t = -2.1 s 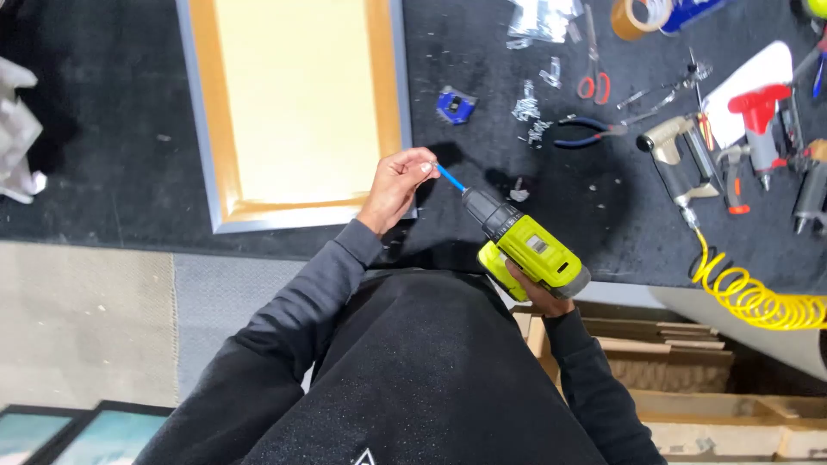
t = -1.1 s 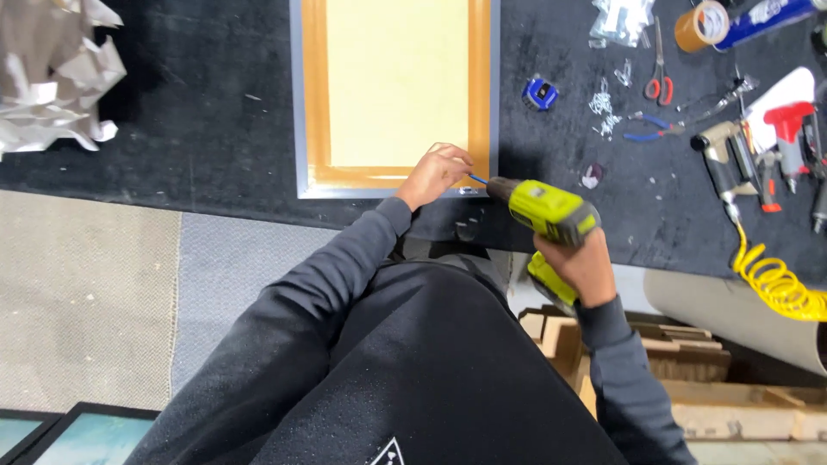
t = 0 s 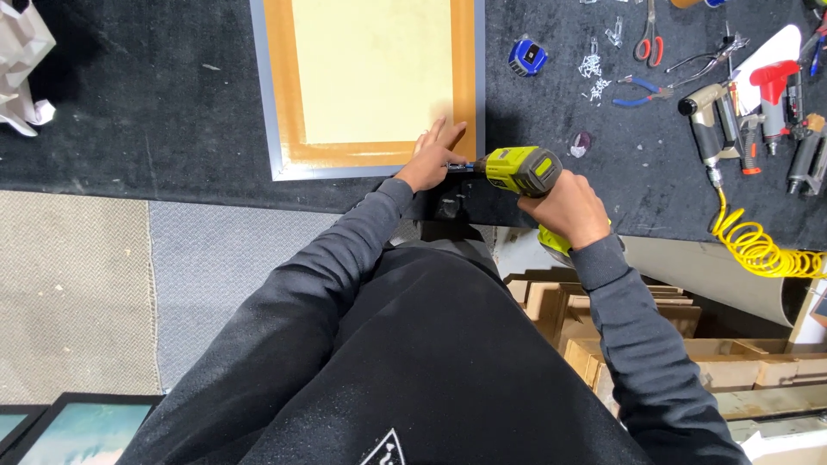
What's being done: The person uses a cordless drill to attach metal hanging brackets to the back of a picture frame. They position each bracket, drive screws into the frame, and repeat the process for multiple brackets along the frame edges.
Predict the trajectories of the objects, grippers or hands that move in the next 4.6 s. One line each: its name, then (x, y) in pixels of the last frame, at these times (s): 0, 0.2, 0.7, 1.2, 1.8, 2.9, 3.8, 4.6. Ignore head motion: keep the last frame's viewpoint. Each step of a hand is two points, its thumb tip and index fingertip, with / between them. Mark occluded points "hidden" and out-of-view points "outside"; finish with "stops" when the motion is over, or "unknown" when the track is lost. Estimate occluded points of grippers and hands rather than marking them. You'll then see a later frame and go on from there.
lime green cordless drill: (522, 174) (521, 174) (518, 169) (519, 167) (520, 171) (512, 167) (607, 206) (666, 201)
left hand: (442, 167)/(468, 164) (443, 169)/(469, 164) (443, 166)/(470, 164) (448, 162)/(472, 156) (453, 157)/(466, 125) (451, 160)/(464, 126) (491, 140)/(500, 142) (592, 95)/(603, 88)
right hand: (513, 200)/(542, 184) (512, 198)/(541, 184) (511, 194)/(538, 185) (509, 193)/(534, 177) (505, 195)/(534, 178) (518, 190)/(520, 173) (588, 230)/(598, 207) (654, 197)/(644, 200)

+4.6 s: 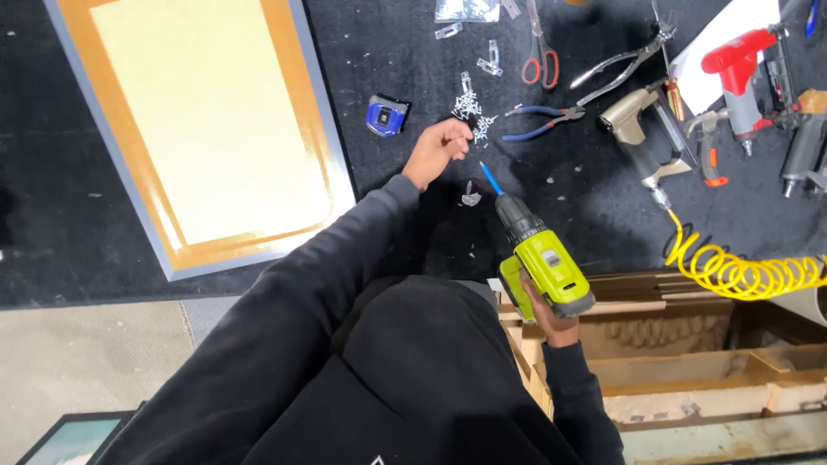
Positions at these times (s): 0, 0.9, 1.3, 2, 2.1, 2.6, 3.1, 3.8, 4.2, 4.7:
lime green cordless drill: (545, 264) (533, 256) (521, 242) (549, 232) (555, 224) (536, 221) (538, 226) (455, 292) (446, 328) (470, 317)
small silver screw: hidden hidden hidden hidden hidden hidden hidden hidden (231, 297) (282, 301)
left hand: (463, 143)/(471, 134) (398, 173)/(401, 168) (351, 167)/(355, 152) (362, 177)/(351, 179) (359, 183)/(350, 178) (359, 170)/(352, 175) (370, 171)/(377, 181) (270, 257)/(257, 251) (228, 299)/(228, 295) (281, 298)/(289, 301)
right hand: (520, 266)/(532, 256) (502, 275)/(519, 256) (492, 260)/(512, 238) (515, 239)/(537, 225) (520, 212)/(540, 218) (505, 226)/(532, 210) (502, 238)/(521, 222) (414, 310)/(430, 285) (407, 343)/(419, 324) (436, 340)/(443, 319)

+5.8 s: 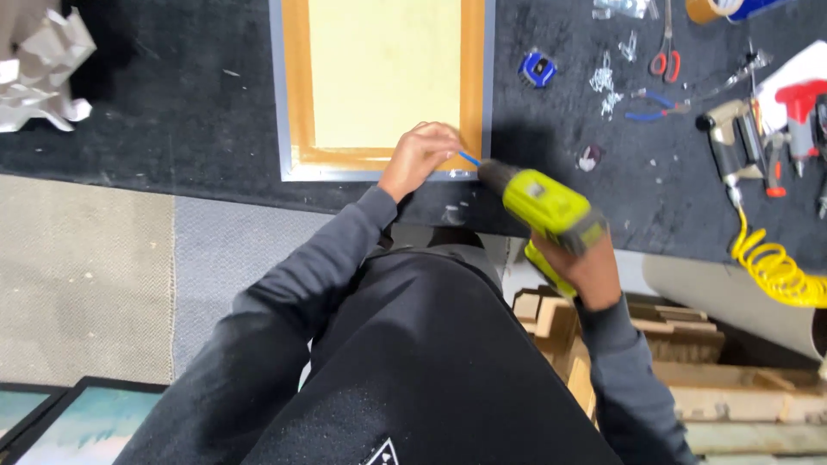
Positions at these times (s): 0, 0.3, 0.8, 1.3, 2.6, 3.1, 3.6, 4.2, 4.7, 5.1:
lime green cordless drill: (545, 207) (512, 189) (497, 181) (490, 181) (491, 176) (489, 177) (490, 181) (616, 172) (622, 179) (622, 179)
left hand: (457, 153)/(465, 150) (434, 171)/(460, 169) (441, 174)/(463, 170) (442, 166)/(459, 169) (445, 163)/(457, 167) (444, 163)/(459, 166) (445, 163)/(457, 169) (307, 173)/(278, 155) (296, 158)/(270, 152) (297, 148)/(292, 145)
right hand: (529, 227)/(538, 211) (497, 213)/(527, 202) (483, 202)/(514, 196) (478, 203)/(503, 196) (480, 199)/(503, 190) (479, 199)/(505, 189) (484, 201)/(509, 192) (579, 173)/(592, 164) (544, 217)/(569, 212) (487, 156)/(492, 151)

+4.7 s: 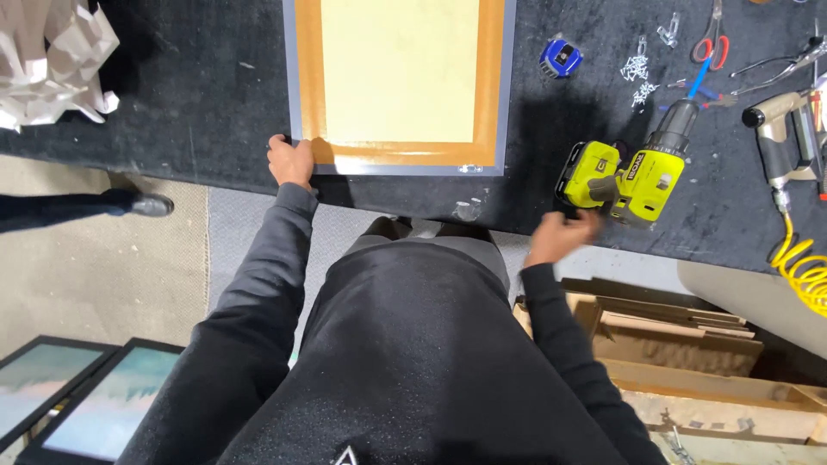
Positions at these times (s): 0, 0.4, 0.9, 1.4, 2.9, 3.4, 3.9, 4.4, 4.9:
picture frame with taped backing: (398, 71) (403, 69) (399, 43) (389, 23) (401, 57) stops
metal hanging bracket: hidden hidden hidden hidden (654, 87) (353, 167) (349, 171) (333, 173) (331, 172)
left hand: (306, 145)/(282, 139) (307, 135)/(303, 132) (298, 142)/(303, 140) (287, 153)/(276, 140) (311, 185)/(284, 159) (328, 176)/(327, 154) (333, 183)/(332, 163) (324, 180)/(319, 169) (319, 180)/(315, 166)
right hand: (557, 213)/(585, 210) (502, 146)/(508, 141) (487, 170)/(471, 175) (483, 194)/(468, 202) (574, 112)/(593, 92) (346, 167)/(349, 161) (340, 173)/(340, 161) (328, 174)/(330, 166) (333, 177)/(332, 166)

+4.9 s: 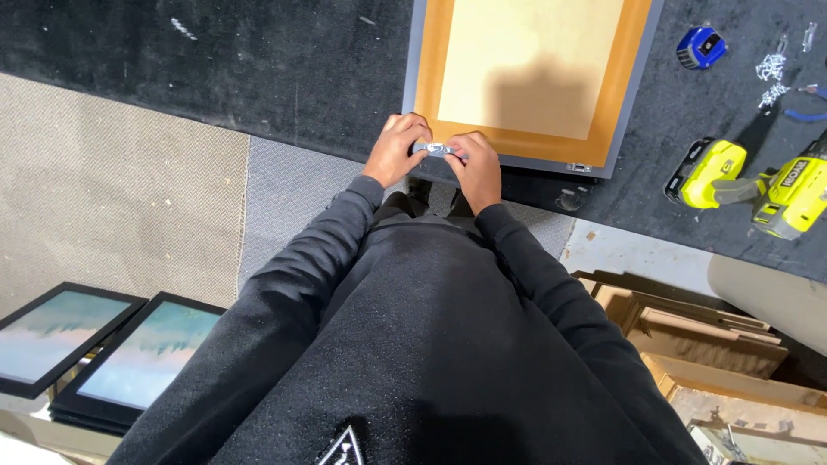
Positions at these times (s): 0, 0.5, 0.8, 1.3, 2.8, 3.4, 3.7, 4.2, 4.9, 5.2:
lime green cordless drill: (783, 191) (783, 191) (789, 187) (807, 219) (821, 217) (648, 244) (594, 248) (584, 253) (583, 247) (561, 225)
small silver screw: hidden hidden hidden hidden (760, 70) (572, 90) (503, 99) (482, 111) (460, 119) (453, 117)
left hand: (424, 155)/(427, 141) (469, 138)/(479, 131) (642, 120)/(653, 115) (747, 87)/(767, 72) (754, 70)/(765, 72) (570, 81)/(580, 69) (496, 97)/(505, 92) (477, 102)/(486, 101) (460, 120)/(462, 109) (457, 120)/(462, 114)
right hand: (447, 155)/(450, 143) (638, 252)/(667, 252) (703, 192)/(754, 202) (739, 214)/(754, 212) (778, 212)/(800, 198) (598, 241)/(647, 214) (554, 250)/(587, 222) (549, 268)/(570, 244) (532, 261)/(543, 246) (533, 247)/(545, 230)

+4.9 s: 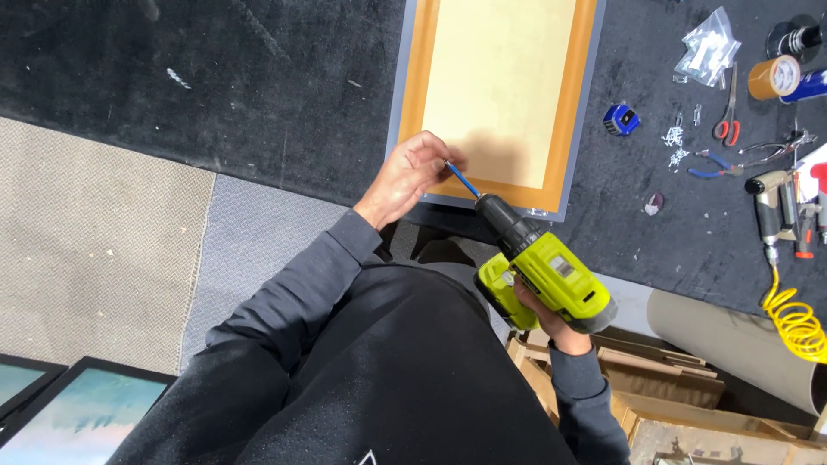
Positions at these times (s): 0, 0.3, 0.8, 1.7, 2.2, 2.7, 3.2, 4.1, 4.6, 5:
lime green cordless drill: (553, 271) (537, 250) (485, 206) (469, 205) (467, 202) (467, 200) (459, 205) stops
left hand: (447, 161)/(448, 153) (440, 163)/(445, 158) (414, 193)/(435, 189) (418, 194)/(437, 194) (418, 194)/(437, 194) (418, 195)/(436, 193) (414, 189)/(421, 162) stops
right hand: (508, 289)/(516, 276) (508, 274)/(518, 259) (477, 229)/(498, 215) (460, 227)/(487, 218) (456, 225)/(484, 216) (457, 224)/(482, 216) (462, 230)/(475, 215) stops

